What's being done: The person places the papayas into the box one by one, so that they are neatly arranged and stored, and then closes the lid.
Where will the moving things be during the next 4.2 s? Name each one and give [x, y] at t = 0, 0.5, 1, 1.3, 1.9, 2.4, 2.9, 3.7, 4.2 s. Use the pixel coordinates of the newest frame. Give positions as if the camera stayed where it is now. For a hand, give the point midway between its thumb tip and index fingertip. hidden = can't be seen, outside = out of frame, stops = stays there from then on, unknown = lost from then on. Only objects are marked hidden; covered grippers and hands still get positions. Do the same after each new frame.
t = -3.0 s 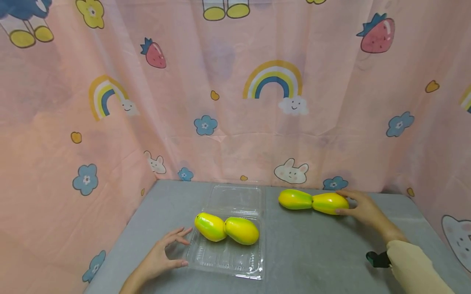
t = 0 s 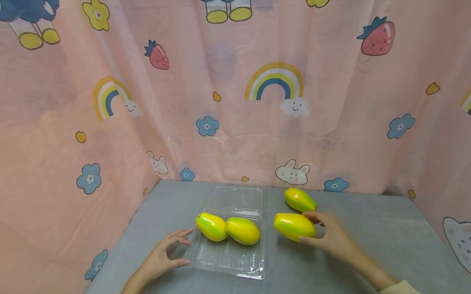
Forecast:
yellow-green papaya: [295, 227] [269, 235] [240, 244] [226, 248] [213, 251] [209, 251] stops
right hand: [305, 224] [279, 232] [252, 240] [239, 245] [227, 249] [223, 247] [220, 247] stops

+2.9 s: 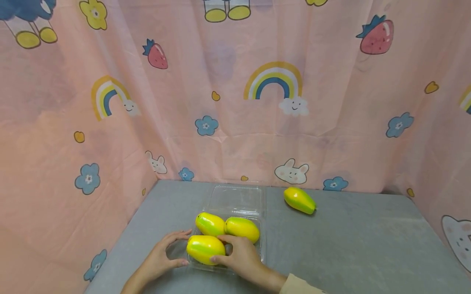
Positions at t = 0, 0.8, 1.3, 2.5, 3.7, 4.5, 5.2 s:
right hand: [220, 247] [219, 248] [219, 250] [227, 249] [300, 193] [301, 193] [305, 194]

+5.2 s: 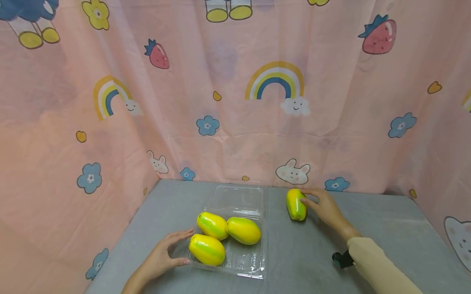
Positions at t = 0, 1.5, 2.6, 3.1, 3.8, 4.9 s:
yellow-green papaya: [297, 204] [293, 205] [290, 208] [285, 210] [272, 218] [242, 248]
right hand: [306, 194] [301, 201] [298, 205] [293, 206] [281, 215] [252, 243]

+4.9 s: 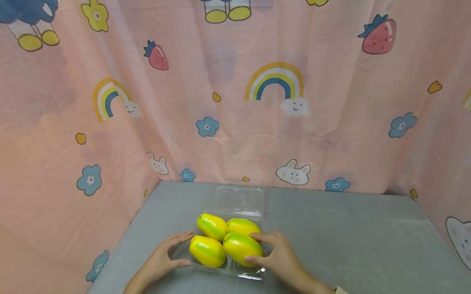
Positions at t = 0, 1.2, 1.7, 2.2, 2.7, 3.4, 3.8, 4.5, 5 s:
left hand: [200, 246] [200, 246] [201, 246] [200, 245] [195, 235] [207, 197] [214, 193] stops
right hand: [253, 244] [251, 254] [250, 255] [251, 254] [256, 243] [277, 198] [274, 197] stops

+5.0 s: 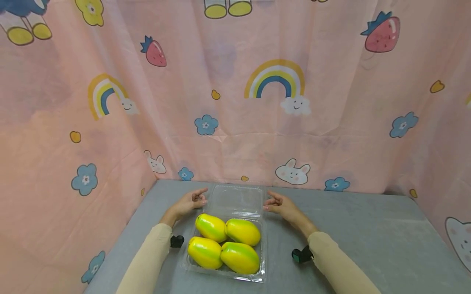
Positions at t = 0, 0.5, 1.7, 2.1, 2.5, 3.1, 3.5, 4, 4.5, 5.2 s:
left hand: [214, 194] [211, 190] [203, 191] [196, 203] [191, 216] [201, 233] [202, 238] stops
right hand: [272, 198] [272, 194] [276, 189] [278, 205] [277, 220] [269, 238] [268, 242] [268, 245] stops

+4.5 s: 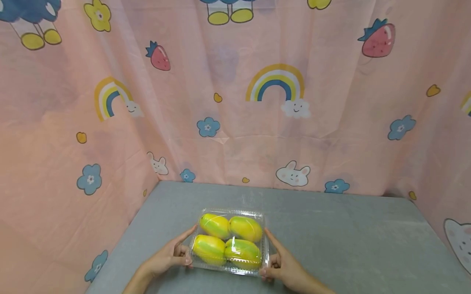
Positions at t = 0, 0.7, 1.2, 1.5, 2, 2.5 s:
yellow-green papaya: [210, 250] [210, 250] [221, 236] [233, 221] [244, 213] [244, 213]
yellow-green papaya: [243, 254] [243, 254] [253, 241] [264, 225] [274, 217] [274, 216]
clear plastic clamshell box: [230, 241] [229, 241] [239, 230] [251, 215] [260, 207] [260, 206]
left hand: [201, 239] [202, 240] [213, 230] [226, 217] [237, 209] [236, 209]
right hand: [269, 247] [269, 246] [277, 235] [289, 221] [300, 214] [300, 212]

